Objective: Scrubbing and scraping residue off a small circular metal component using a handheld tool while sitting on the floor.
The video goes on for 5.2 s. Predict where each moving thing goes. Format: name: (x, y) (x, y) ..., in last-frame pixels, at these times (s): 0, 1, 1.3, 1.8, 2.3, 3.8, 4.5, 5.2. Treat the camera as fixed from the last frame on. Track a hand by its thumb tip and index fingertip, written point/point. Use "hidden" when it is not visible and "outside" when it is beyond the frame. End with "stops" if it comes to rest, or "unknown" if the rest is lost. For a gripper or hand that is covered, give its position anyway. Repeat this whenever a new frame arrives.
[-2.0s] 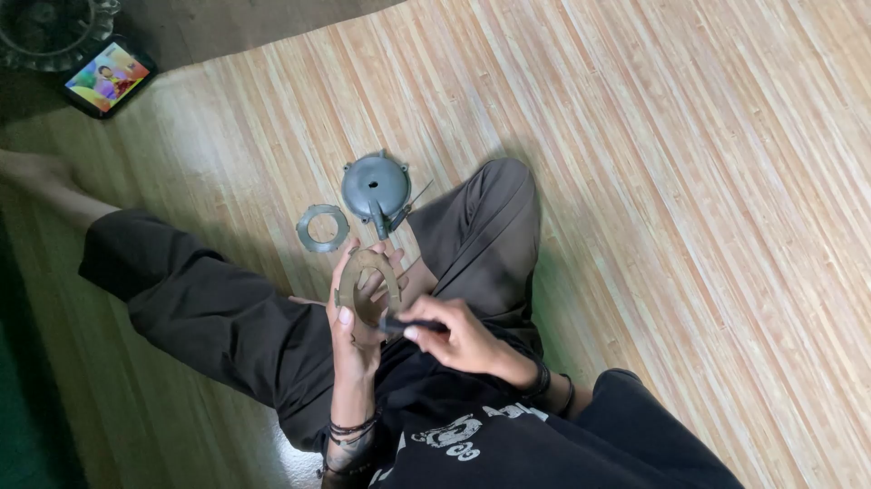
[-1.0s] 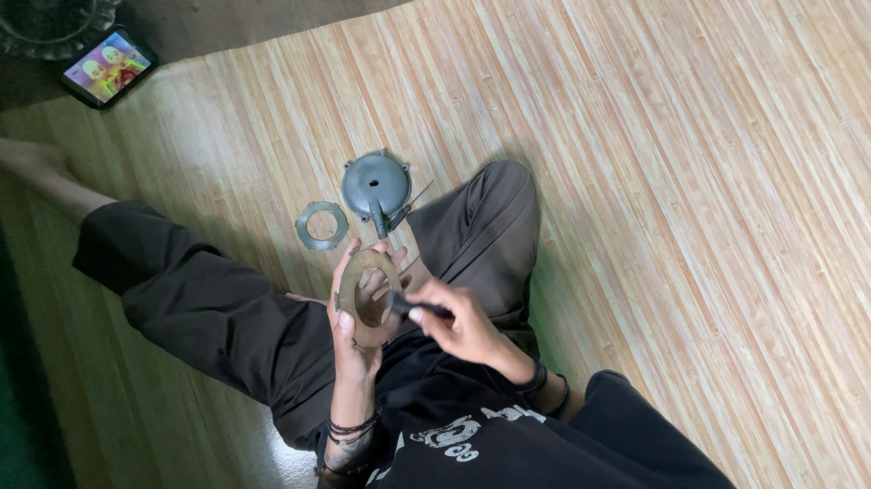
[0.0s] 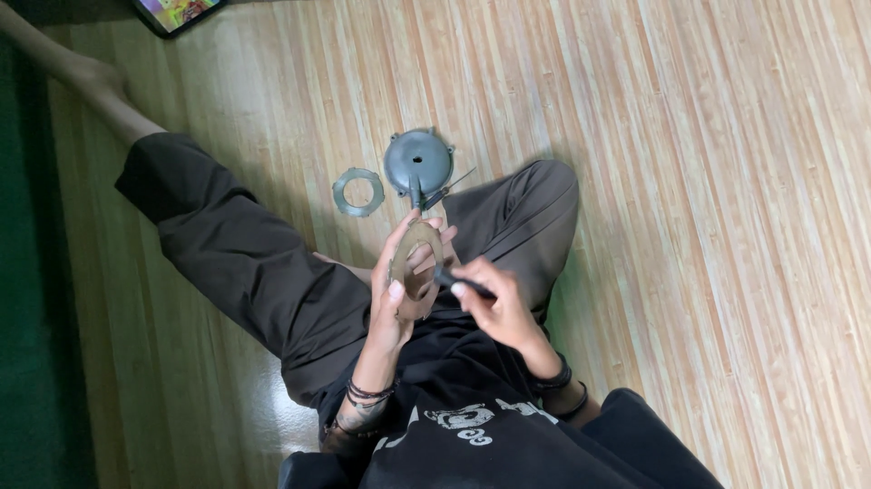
large flat metal ring plate: (415, 268) (381, 260) (387, 268) (391, 269) (391, 266) (458, 277) (469, 286) (469, 287)
dark blue cleaning brush: (470, 285) (476, 200) (473, 185) (472, 192) stops
blue-handled screwdriver: (444, 192) (444, 192) (444, 192) (444, 192) (445, 209) (592, 258) (711, 235) (683, 238)
left hand: (396, 289)/(416, 212) (339, 274)/(362, 204) (339, 275)/(367, 220) (356, 283)/(374, 214) (340, 261)/(384, 221) (427, 298)/(462, 221) (448, 309)/(476, 231) (452, 315)/(483, 235)
right hand: (456, 285)/(447, 274) (465, 195)/(470, 188) (445, 188)/(460, 169) (436, 214)/(442, 203) (435, 216)/(428, 209) (506, 291)/(492, 287) (529, 286)/(493, 257) (515, 280)/(491, 268)

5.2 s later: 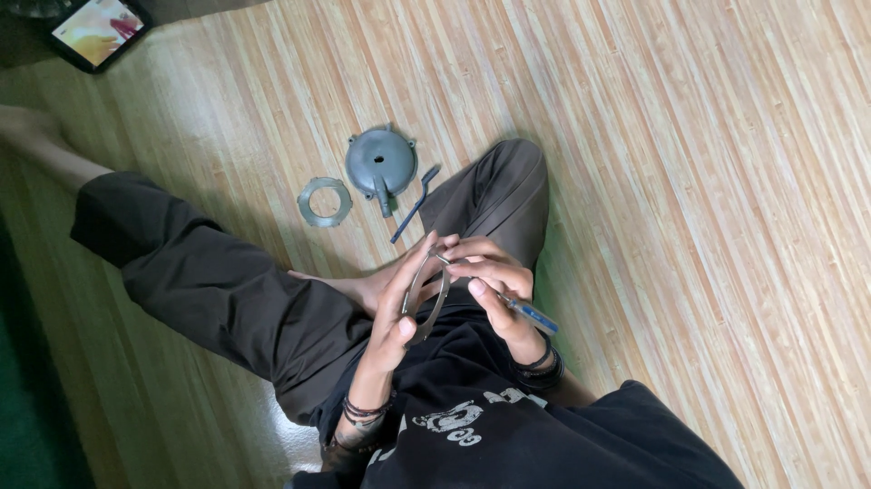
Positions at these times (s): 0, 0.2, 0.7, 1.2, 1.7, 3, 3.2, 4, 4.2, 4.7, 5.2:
left hand: (409, 328)/(435, 236) (413, 332)/(438, 236) (399, 328)/(429, 235) (401, 330)/(432, 236) (401, 329)/(434, 236) (393, 331)/(431, 239) (394, 333)/(429, 243) (392, 335)/(428, 240) (396, 339)/(431, 237) stops
right hand: (473, 278)/(448, 269) (473, 278)/(455, 270) (467, 279)/(451, 280) (468, 280)/(450, 281) (471, 275)/(452, 276) (469, 277)/(457, 279) (471, 269)/(458, 271) (466, 275)/(455, 277) (467, 271)/(456, 273) (464, 271)/(453, 271) (459, 288)/(447, 290)

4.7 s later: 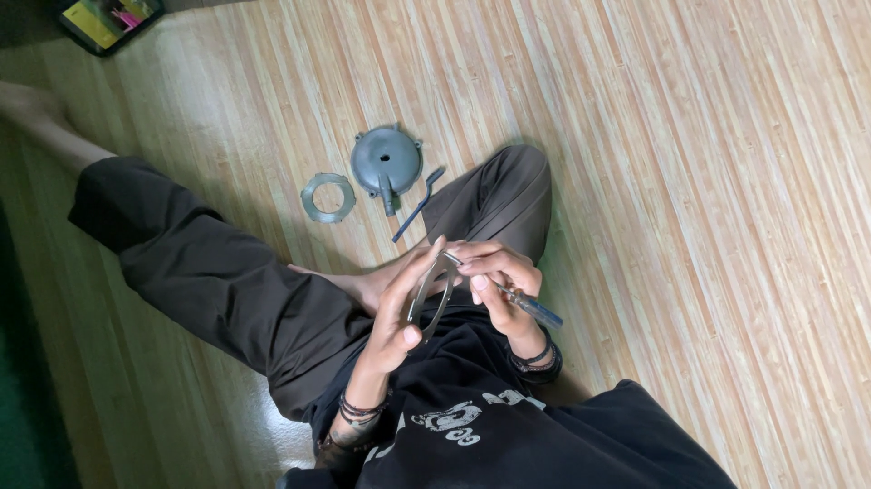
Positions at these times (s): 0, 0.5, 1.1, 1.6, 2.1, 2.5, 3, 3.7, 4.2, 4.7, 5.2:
right hand: (474, 271)/(461, 271) (468, 288)/(456, 289) (470, 285)/(456, 287) (474, 278)/(458, 281) (471, 275)/(457, 281) (472, 276)/(456, 281) (480, 274)/(464, 279) (474, 280)/(457, 285) stops

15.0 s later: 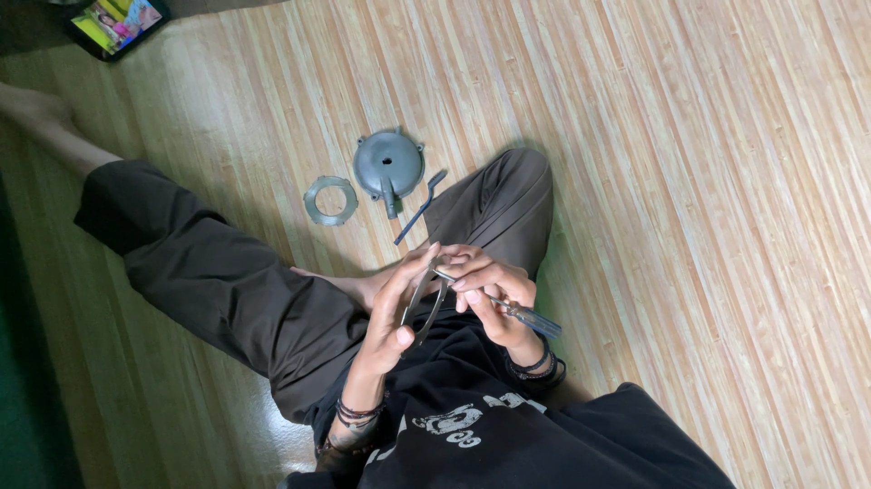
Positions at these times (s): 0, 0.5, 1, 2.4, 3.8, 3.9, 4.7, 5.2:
large flat metal ring plate: (425, 302) (425, 301) (426, 301) (427, 299) (426, 299) (427, 300) (426, 297) (362, 287)
blue-handled screwdriver: (499, 303) (500, 303) (503, 303) (505, 299) (505, 297) (506, 296) (510, 296) (438, 250)
left hand: (405, 341)/(437, 251) (406, 341)/(437, 250) (403, 341)/(434, 255) (404, 341)/(434, 253) (406, 339)/(434, 250) (409, 340)/(438, 246) (404, 332)/(430, 250) (332, 311)/(355, 224)
right hand: (465, 283)/(453, 290) (465, 283)/(453, 290) (469, 283)/(455, 288) (468, 281)/(455, 284) (468, 279)/(455, 282) (471, 276)/(458, 279) (470, 270)/(458, 272) (426, 244)/(422, 230)

